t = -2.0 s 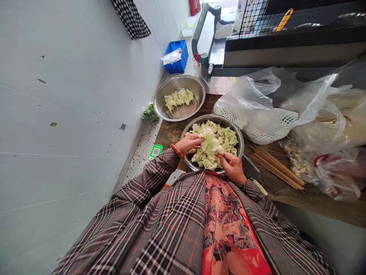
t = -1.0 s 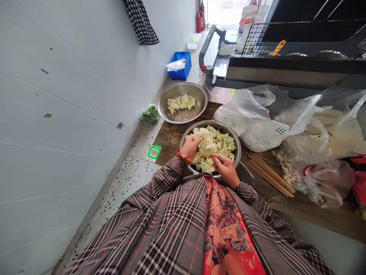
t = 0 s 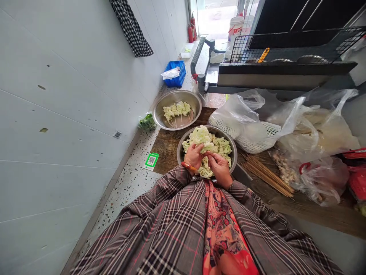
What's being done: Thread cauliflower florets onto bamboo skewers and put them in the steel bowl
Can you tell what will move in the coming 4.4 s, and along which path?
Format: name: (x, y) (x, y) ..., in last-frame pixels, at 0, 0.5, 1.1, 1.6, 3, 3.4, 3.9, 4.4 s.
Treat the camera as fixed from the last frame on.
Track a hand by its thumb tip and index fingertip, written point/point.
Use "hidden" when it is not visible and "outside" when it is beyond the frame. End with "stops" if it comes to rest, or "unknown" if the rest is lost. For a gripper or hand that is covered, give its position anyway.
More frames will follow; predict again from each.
bamboo skewer loaded with pale green florets: (202, 139) (203, 141) (201, 140) (204, 141) (206, 145) stops
left hand: (205, 144)/(203, 143) (208, 147)/(206, 143) (203, 142)/(201, 139) (207, 145)/(204, 143) (201, 136)/(201, 140) (205, 142)/(204, 146) (202, 140)/(203, 141) (202, 142)/(202, 143)
right hand: (209, 155)/(205, 154) (209, 157)/(205, 154) (208, 157)/(203, 156) (210, 158)/(205, 158) stops

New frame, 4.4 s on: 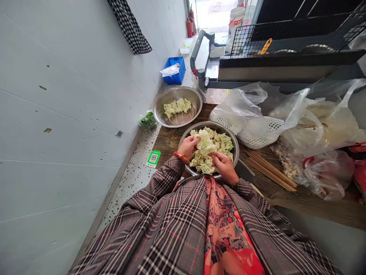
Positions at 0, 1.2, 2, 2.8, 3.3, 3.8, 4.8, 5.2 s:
bamboo skewer loaded with pale green florets: (206, 143) (224, 148) (221, 146) (221, 144) (213, 150) (209, 153) stops
left hand: (203, 138)/(203, 138) (189, 145)/(189, 147) (190, 148)/(191, 148) (191, 146)/(192, 147) (197, 146)/(197, 144) (198, 140)/(197, 142) (200, 146)/(199, 144) (201, 148)/(201, 145)
right hand: (212, 155)/(207, 156) (229, 160)/(227, 159) (226, 158)/(224, 158) (226, 158)/(223, 158) (222, 162)/(219, 161) (220, 166)/(217, 165) stops

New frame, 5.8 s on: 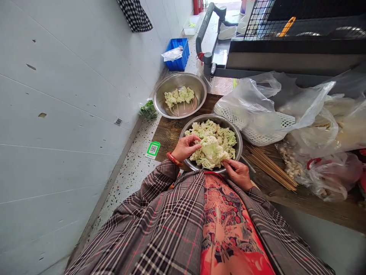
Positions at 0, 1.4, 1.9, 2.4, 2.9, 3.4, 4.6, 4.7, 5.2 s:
bamboo skewer loaded with pale green florets: (211, 150) (210, 146) (208, 149) (205, 149) (197, 149) (187, 129) (169, 107) stops
left hand: (202, 147)/(201, 143) (204, 138)/(204, 136) (201, 139)/(199, 141) (197, 140)/(196, 142) (185, 136)/(187, 139) (166, 125)/(168, 124) (147, 139)/(151, 139) (148, 138)/(152, 138) (146, 137)/(149, 137)
right hand: (224, 164)/(220, 162) (218, 159)/(214, 158) (217, 161)/(213, 159) (213, 163)/(209, 160) (200, 158)/(198, 158) (188, 123)/(190, 127) (162, 97)/(157, 100) (163, 99)/(157, 100) (162, 103)/(160, 101)

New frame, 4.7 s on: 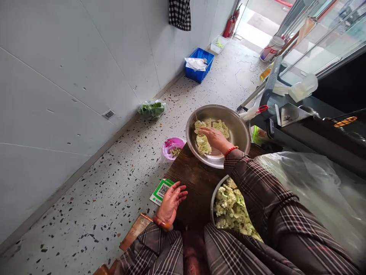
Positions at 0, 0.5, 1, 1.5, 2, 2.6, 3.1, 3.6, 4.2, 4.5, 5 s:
thin bamboo skewer: hidden hidden hidden hidden hidden hidden hidden outside (314, 257) (308, 263) (305, 267)
small whitish floret: hidden hidden hidden hidden hidden hidden hidden hidden (285, 238) (301, 257) (301, 263)
left hand: (181, 188)/(179, 183) (180, 190)/(178, 184) (219, 192)/(216, 186) (255, 215)/(251, 209) (259, 233)/(254, 224) (246, 230)/(243, 224) (247, 226)/(241, 219) (245, 216)/(244, 213) (292, 250)/(278, 234) (306, 269)/(298, 252) outside/(298, 257)
right hand: (208, 135)/(198, 131) (205, 140)/(201, 133) (305, 227)/(295, 215) (302, 252)/(294, 244) (301, 236)/(297, 229) (307, 242)/(300, 237) (333, 254)/(327, 246) outside/(353, 274) (328, 272)/(314, 256) (313, 269)/(297, 247) outside/(294, 249)

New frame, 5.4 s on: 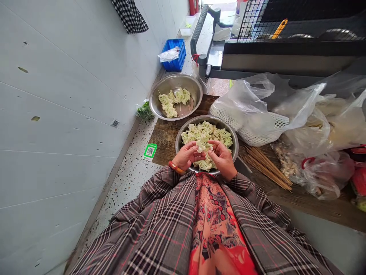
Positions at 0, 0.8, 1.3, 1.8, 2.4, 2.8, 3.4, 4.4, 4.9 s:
thin bamboo skewer: (208, 150) (207, 149) (205, 148) (202, 149) (202, 150) (203, 151) (203, 151) (216, 150) (211, 150)
small whitish floret: (203, 146) (199, 144) (196, 142) (195, 142) (197, 143) (197, 144) (200, 147) (214, 148) (211, 150)
left hand: (200, 147)/(200, 146) (200, 148)/(199, 142) (194, 143)/(196, 141) (197, 143)/(195, 143) (199, 146)/(194, 144) (200, 149)/(195, 146) (201, 151)/(198, 147) (202, 164)/(204, 165) (199, 147)/(196, 146)
right hand: (209, 150)/(208, 143) (210, 153)/(205, 148) (211, 153)/(205, 146) (209, 157)/(201, 149) (209, 156)/(202, 150) (209, 155)/(203, 155) (206, 154)/(202, 154) (219, 152)/(216, 155) (216, 153)/(213, 156)

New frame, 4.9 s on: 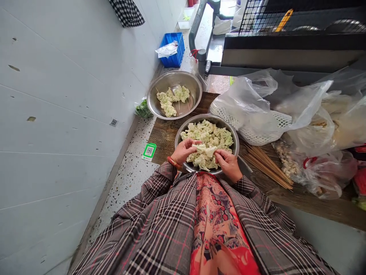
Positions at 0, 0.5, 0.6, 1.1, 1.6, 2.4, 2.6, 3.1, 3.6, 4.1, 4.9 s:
thin bamboo skewer: (211, 150) (207, 152) (207, 152) (204, 153) (205, 152) stops
small whitish floret: (211, 151) (208, 155) (208, 155) (206, 157) (207, 155) stops
pale green floret: (200, 147) (197, 145) (197, 146) (197, 143) (198, 140) (205, 145) (198, 139) (197, 140) (198, 140) (200, 141) (201, 141)
left hand: (199, 149)/(195, 147) (198, 144)/(196, 142) (198, 145)/(194, 143) (195, 142)/(191, 142) (198, 145)/(192, 143) (203, 150)/(200, 149) (198, 145)/(194, 145) stops
right hand: (216, 154)/(213, 157) (213, 158)/(211, 159) stops

